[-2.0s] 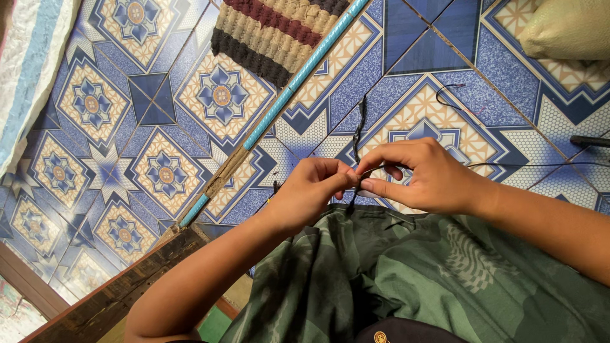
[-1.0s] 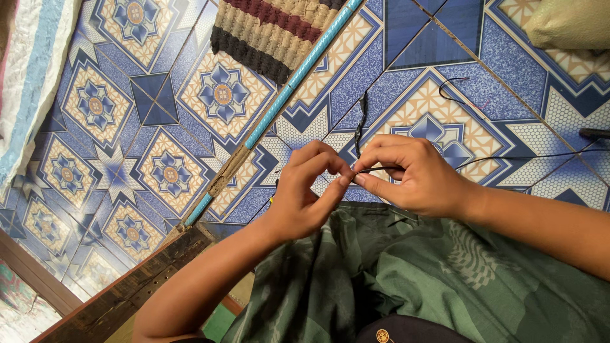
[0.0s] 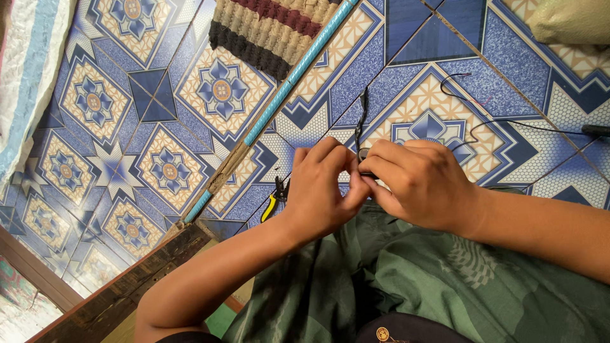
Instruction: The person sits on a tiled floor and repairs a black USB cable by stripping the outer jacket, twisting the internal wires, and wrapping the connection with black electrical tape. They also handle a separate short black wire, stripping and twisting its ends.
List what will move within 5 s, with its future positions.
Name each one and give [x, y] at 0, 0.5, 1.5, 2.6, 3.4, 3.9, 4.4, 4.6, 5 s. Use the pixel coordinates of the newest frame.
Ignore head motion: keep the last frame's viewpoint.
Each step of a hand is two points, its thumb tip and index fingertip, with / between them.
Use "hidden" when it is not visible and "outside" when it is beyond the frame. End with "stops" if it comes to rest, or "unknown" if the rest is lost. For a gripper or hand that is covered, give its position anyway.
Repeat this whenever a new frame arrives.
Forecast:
black USB cable: [368, 174] [371, 172] [366, 173] [372, 169] [373, 176] [363, 175] [379, 166] stops
roll of black electrical tape: [365, 155] [375, 174] [366, 169] hidden [373, 175] [376, 157] [365, 165] [359, 166] [359, 167]
left hand: [357, 176]/[351, 170] [360, 182]/[357, 167] [346, 175]/[342, 165] [347, 176]/[342, 167] [356, 185]/[359, 176] [361, 184]/[354, 177] [337, 174]/[337, 160] [353, 181]/[353, 166] [355, 183]/[362, 173]
right hand: [369, 182]/[368, 170] [369, 184]/[368, 171] [367, 184]/[366, 171] [368, 180]/[369, 170] [372, 190]/[371, 177] [377, 180]/[380, 179] [370, 175]/[370, 168] [366, 177]/[364, 172] [369, 179]/[366, 176]

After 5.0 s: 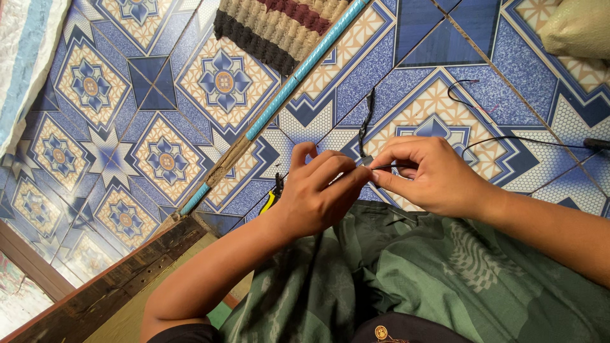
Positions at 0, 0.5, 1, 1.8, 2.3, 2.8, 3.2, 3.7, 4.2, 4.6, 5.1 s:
black USB cable: [385, 167] [380, 160] [376, 162] [398, 167] [375, 171] [401, 165] [392, 170] [392, 172] [390, 174] [381, 173] [400, 170]
roll of black electrical tape: [366, 164] [364, 166] [365, 167] [367, 167] [369, 164] [368, 164] [369, 164] [366, 166] [367, 161] [375, 181] [376, 175]
left hand: [362, 180]/[370, 170] [349, 172]/[347, 157] [358, 175]/[356, 164] [361, 179]/[359, 171] [356, 175]/[354, 169] [359, 182]/[359, 166] [367, 179]/[365, 174] [368, 180]/[364, 173] [369, 182]/[365, 174] [373, 181]/[367, 174] [366, 177]/[368, 172]
right hand: [375, 177]/[372, 173] [382, 169]/[368, 166] [382, 168]/[368, 165] [380, 177]/[374, 176] [390, 165]/[372, 168] [382, 175]/[379, 169] [381, 181]/[380, 166] [380, 182]/[379, 169] [385, 183]/[384, 167] [385, 180]/[388, 172] [389, 179]/[390, 169]

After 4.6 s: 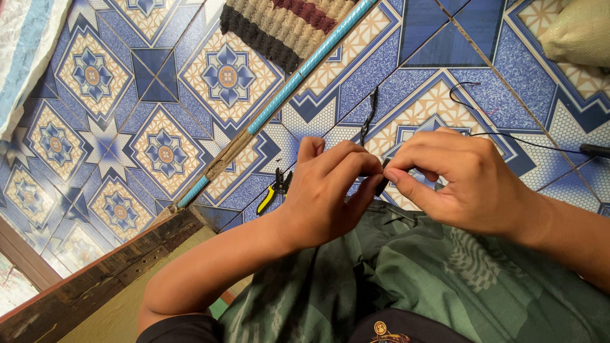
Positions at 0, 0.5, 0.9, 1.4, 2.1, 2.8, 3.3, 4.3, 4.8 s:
black USB cable: [389, 171] [409, 167] [408, 170] [408, 168] [389, 164] [408, 163] [406, 166] [420, 176] [377, 270]
roll of black electrical tape: [382, 178] [384, 172] [385, 173] [384, 165] [377, 180] [381, 187] [394, 196] [395, 208] [382, 309]
left hand: [380, 178]/[376, 170] [374, 174]/[377, 169] [380, 178]/[377, 174] [381, 170]/[376, 169] [379, 169]/[378, 168] [376, 171]/[378, 168] [375, 175]/[372, 171] [383, 188]/[379, 183] [363, 293]/[354, 295]
right hand: [393, 177]/[395, 170] [396, 176]/[398, 166] [398, 181]/[396, 168] [395, 177]/[396, 165] [394, 166]/[396, 161] [392, 186]/[393, 165] [394, 182]/[388, 167] [400, 196]/[398, 176] [389, 259]/[376, 260]

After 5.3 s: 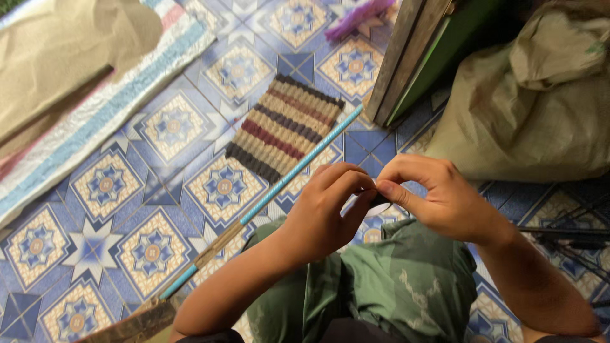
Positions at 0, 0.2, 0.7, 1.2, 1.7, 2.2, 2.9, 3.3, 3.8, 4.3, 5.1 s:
black USB cable: [377, 188] [371, 172] [380, 172] [378, 171] [374, 175] [382, 172] [382, 183] [390, 169] [404, 169] [412, 173] [423, 171]
roll of black electrical tape: [379, 204] [378, 199] [356, 187] [355, 187] [352, 195] [353, 198] [363, 202] [375, 177] [402, 179] [401, 183] [408, 189]
left hand: [371, 195]/[369, 186] [334, 177]/[324, 171] [361, 182]/[373, 175] [372, 187]/[375, 179] [372, 194]/[371, 194] [375, 198]/[374, 196] [382, 207]/[375, 193] [382, 197]/[365, 158] [399, 178]/[386, 172] [397, 176]/[389, 177] [399, 181]/[396, 177]
right hand: [383, 189]/[382, 189] [392, 171]/[384, 176] [392, 178]/[382, 175] [387, 184]/[384, 179] [387, 195]/[374, 183] [388, 199]/[378, 185] [393, 191]/[401, 170] [397, 177]/[417, 165] [404, 179]/[418, 168] [402, 182]/[430, 167] [410, 178]/[421, 156]

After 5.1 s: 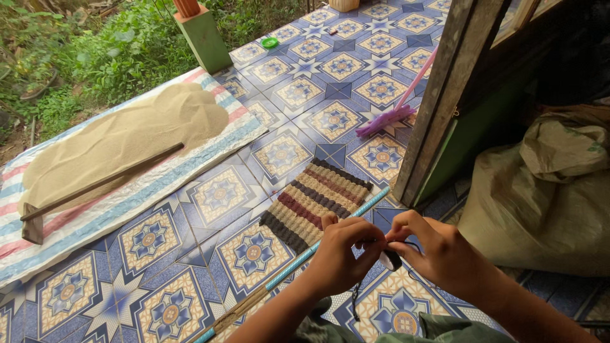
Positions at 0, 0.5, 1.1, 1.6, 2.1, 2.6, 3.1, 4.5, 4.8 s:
black USB cable: [400, 242] [396, 242] [390, 249] [402, 259] [395, 262] [407, 259] [393, 260] [399, 237] [392, 247]
roll of black electrical tape: [391, 258] [384, 258] [386, 268] [387, 277] [390, 287] [387, 278] [386, 287] [392, 259] [387, 260]
left hand: [382, 249]/[379, 246] [379, 244]/[376, 246] [384, 255]/[380, 253] [384, 260]/[383, 258] [387, 266]/[387, 263] [386, 259]/[387, 254] [381, 264]/[385, 261] [403, 273]/[385, 267] [380, 248]/[368, 245]
right hand: [392, 249]/[398, 230] [389, 248]/[382, 242] [398, 250]/[390, 255] [392, 274]/[387, 265] [401, 262]/[392, 271] [398, 264]/[389, 265] [399, 263]/[394, 270] [411, 242]/[410, 244] [400, 253]/[402, 252]

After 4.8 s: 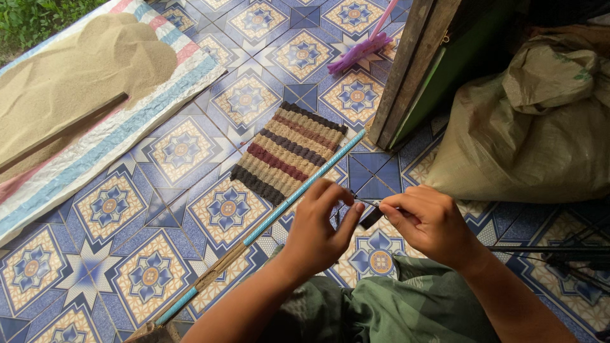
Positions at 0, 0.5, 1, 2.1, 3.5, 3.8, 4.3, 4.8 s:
black USB cable: [376, 205] [367, 214] [366, 210] [372, 216] [426, 265] [414, 280] [391, 278] [371, 287]
roll of black electrical tape: [371, 218] [372, 225] [373, 224] [378, 235] [312, 243] [309, 251] hidden hidden
left hand: [362, 207]/[350, 204] [366, 225]/[359, 187] [355, 239]/[364, 187] [374, 226]/[370, 229] [312, 234]/[309, 235] [310, 243]/[307, 244] [303, 248]/[299, 250] [300, 265]/[296, 264]
right hand: [383, 209]/[386, 208] [380, 215]/[382, 215] [385, 210]/[381, 214] [391, 213]/[378, 219] [315, 233]/[316, 235] [314, 243]/[315, 247] [306, 249]/[307, 256] [302, 263]/[303, 266]

